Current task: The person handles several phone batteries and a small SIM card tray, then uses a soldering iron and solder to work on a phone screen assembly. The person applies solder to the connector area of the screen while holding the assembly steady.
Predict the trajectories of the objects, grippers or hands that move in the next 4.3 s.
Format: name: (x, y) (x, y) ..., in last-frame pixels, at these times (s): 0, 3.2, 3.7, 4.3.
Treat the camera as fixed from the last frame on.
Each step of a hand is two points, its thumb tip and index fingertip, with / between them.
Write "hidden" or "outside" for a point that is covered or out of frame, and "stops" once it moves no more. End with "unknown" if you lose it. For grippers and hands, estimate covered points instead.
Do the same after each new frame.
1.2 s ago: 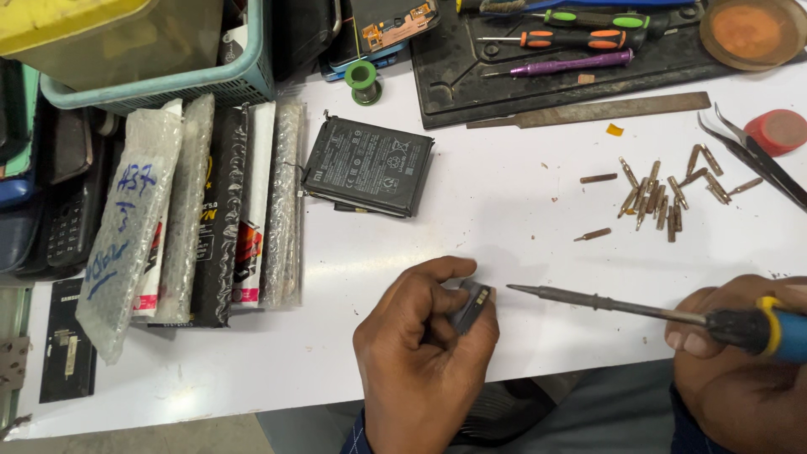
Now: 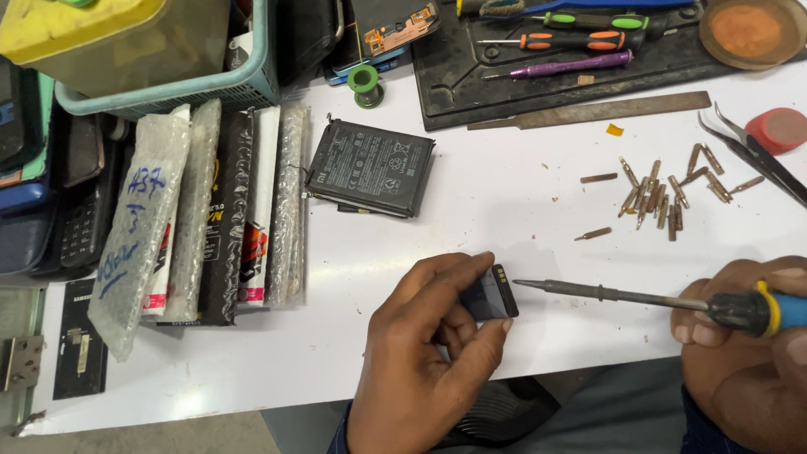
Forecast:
small dark phone battery: (489, 293) (486, 268) (476, 284) (499, 300)
blue and yellow soldering iron: (738, 310) (689, 233) (762, 278) (732, 306)
left hand: (502, 329)/(490, 261) (495, 303)/(478, 237) (488, 311)/(472, 237) (508, 329)/(505, 267)
right hand: (791, 326)/(766, 302) (712, 275)/(705, 288) (806, 297)/(757, 293) (795, 325)/(777, 301)

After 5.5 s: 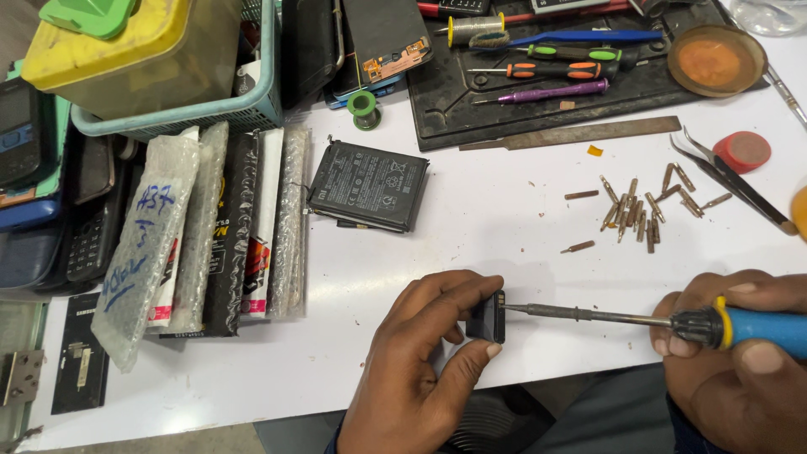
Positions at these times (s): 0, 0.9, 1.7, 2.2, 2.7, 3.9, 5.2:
small dark phone battery: (489, 317) (485, 313) (444, 297) (446, 291) (456, 296) (473, 290) (358, 276)
blue and yellow soldering iron: (696, 325) (728, 315) (734, 295) (714, 284) (701, 262) (695, 291) (693, 274)
left hand: (499, 343)/(495, 286) (494, 342)/(491, 285) (438, 300)/(421, 248) (444, 303)/(427, 248) (448, 306)/(450, 257) (478, 318)/(466, 258) (381, 265)/(340, 219)
right hand: (749, 338)/(741, 312) (782, 335)/(752, 317) outside/(753, 298) outside/(741, 294) (739, 291)/(730, 271) (754, 280)/(718, 294) (761, 268)/(712, 285)

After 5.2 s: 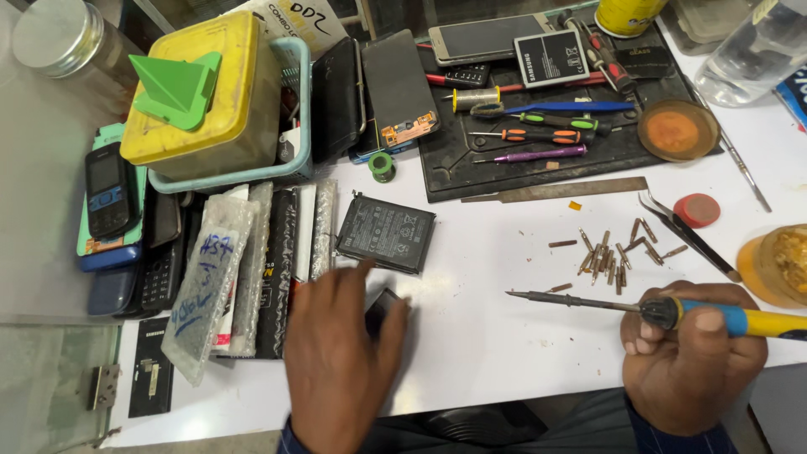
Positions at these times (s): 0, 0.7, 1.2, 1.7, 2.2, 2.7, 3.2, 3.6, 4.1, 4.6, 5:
blue and yellow soldering iron: (658, 311) (659, 309) (689, 295) (624, 301) (588, 294) (599, 291) (592, 303) (586, 313) (609, 303) (620, 298) (644, 302)
green solder wire spool: (382, 166) (361, 156) (461, 319) (517, 340) (535, 345) (514, 344) (524, 364) (524, 374) (521, 375) (446, 209) (396, 101)
left hand: (400, 301)/(367, 264) (372, 157)/(362, 148) (452, 323)/(455, 282) (510, 352)/(515, 312) (509, 360)/(516, 317) (524, 358)/(506, 322) (536, 384)/(526, 341) (533, 398)/(517, 354) (531, 391)/(526, 346) (419, 150)/(411, 129) (411, 114)/(412, 113)
right hand: (707, 311)/(675, 320) (708, 312)/(673, 317) (731, 335)/(717, 298) (586, 367)/(625, 328) (567, 377)/(580, 314) (554, 365)/(584, 311) (559, 372)/(582, 329) (559, 389)/(583, 339) (573, 364)/(600, 327) (585, 349)/(607, 320) (607, 351)/(630, 321)

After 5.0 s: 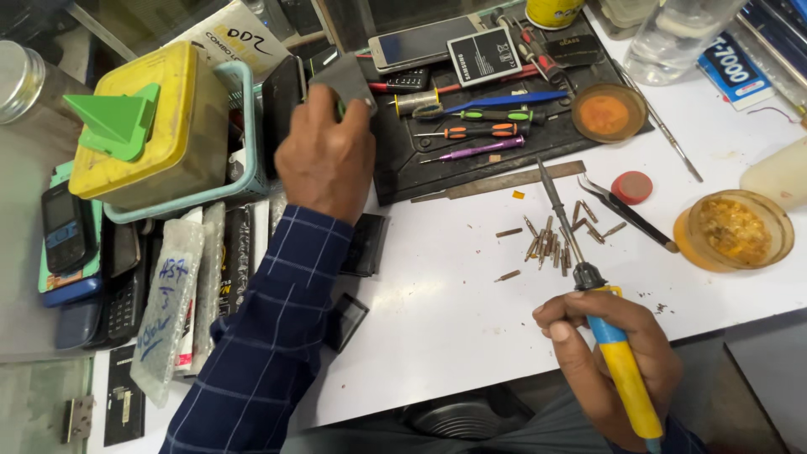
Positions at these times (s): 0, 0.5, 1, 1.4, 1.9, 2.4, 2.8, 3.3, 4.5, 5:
blue and yellow soldering iron: (589, 279) (631, 278) (625, 283) (631, 298) (656, 321) (631, 328) (620, 325) stops
green solder wire spool: (340, 111) (439, 367) (447, 338) (403, 350) (430, 350) (432, 363) stops
black phone screen with orange flex cable: (345, 86) (445, 278) (450, 275) stops
left hand: (355, 122)/(355, 121) (451, 345)/(450, 345) (468, 366)/(466, 337) (423, 359)/(401, 316) (446, 366)/(424, 326) (451, 380)/(420, 347) (452, 379)/(431, 336) (450, 377)/(433, 340) (451, 376)/(434, 343) (456, 374)/(438, 344)
right hand: (560, 330)/(578, 299) (604, 322)/(627, 296) (606, 327)/(624, 294) (672, 343)/(652, 287) (715, 346)/(658, 318) (670, 330)/(643, 338) (663, 321)/(640, 332) (660, 319)/(634, 333) (664, 314)/(635, 333) (661, 309)/(635, 333)

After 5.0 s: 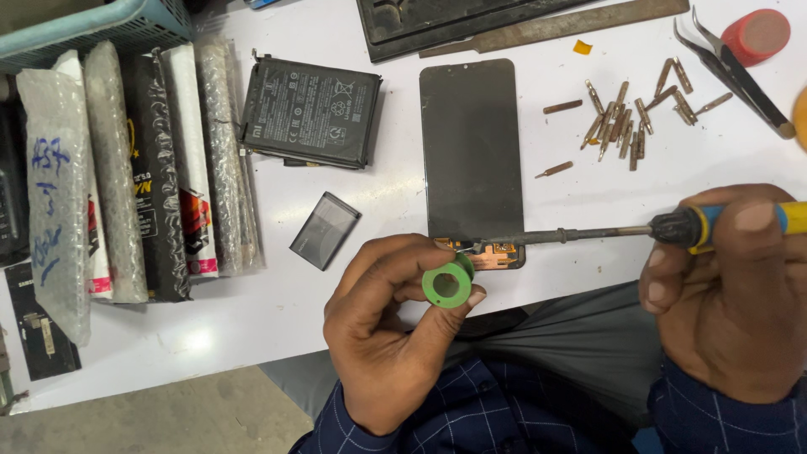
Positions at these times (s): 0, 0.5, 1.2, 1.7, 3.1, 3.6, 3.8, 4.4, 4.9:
blue and yellow soldering iron: (676, 228) (679, 225) (673, 227) (673, 227) (786, 245) (801, 327) (796, 333) (751, 325) (724, 322)
green solder wire spool: (448, 282) (454, 287) (454, 288) (454, 289) (458, 251) (450, 271) stops
black phone screen with orange flex cable: (472, 165) (472, 165) (472, 165) (472, 165) (471, 154) (457, 160) stops
left hand: (473, 289)/(452, 252) (472, 290)/(454, 255) (475, 293)/(454, 257) (476, 292)/(456, 258) (496, 257)/(462, 224) (493, 265)/(453, 244) (493, 265)/(451, 243) (499, 260)/(454, 244) (500, 260)/(454, 244)
right hand: (754, 209)/(693, 238) (754, 199)/(693, 239) (751, 207)/(688, 237) (747, 206)/(685, 239) outside/(751, 297) (781, 361)/(767, 334) (803, 365)/(777, 328) (761, 364)/(788, 310) (720, 348)/(732, 302)

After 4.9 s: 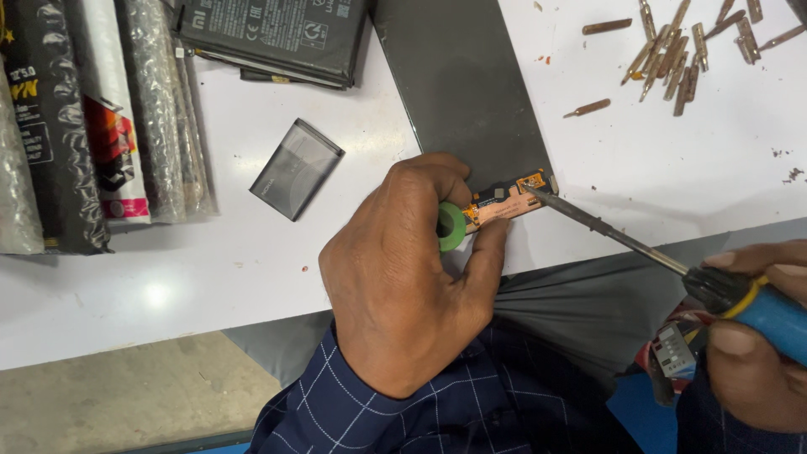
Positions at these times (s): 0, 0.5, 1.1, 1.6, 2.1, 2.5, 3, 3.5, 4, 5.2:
blue and yellow soldering iron: (719, 290) (718, 290) (717, 289) (712, 294) (713, 288) (712, 291) (713, 291) (769, 304) (745, 291) (720, 277)
green solder wire spool: (449, 227) (447, 227) (447, 227) (446, 227) (444, 227) (445, 228) (444, 227) (494, 229) (493, 226) (484, 226)
black phone screen with orange flex cable: (458, 86) (457, 86) (458, 86) (458, 87) (457, 87) (458, 87) (457, 88) (484, 95) (486, 101) (490, 99)
left hand: (505, 215)/(456, 192) (502, 215)/(454, 193) (499, 218)/(452, 197) (499, 220)/(452, 199) (499, 220)/(452, 195) (498, 220)/(450, 195) (498, 219)/(454, 197) (530, 229)/(507, 187) (543, 231)/(507, 187) (537, 232)/(500, 194)
right hand: (714, 316)/(728, 269) (715, 315)/(726, 267) (718, 319)/(749, 263) (698, 318)/(719, 269) (703, 313)/(736, 276) (694, 303)/(724, 263) (728, 327)/(757, 290) (760, 326)/(766, 311) (755, 325)/(775, 288) (719, 307)/(764, 281)

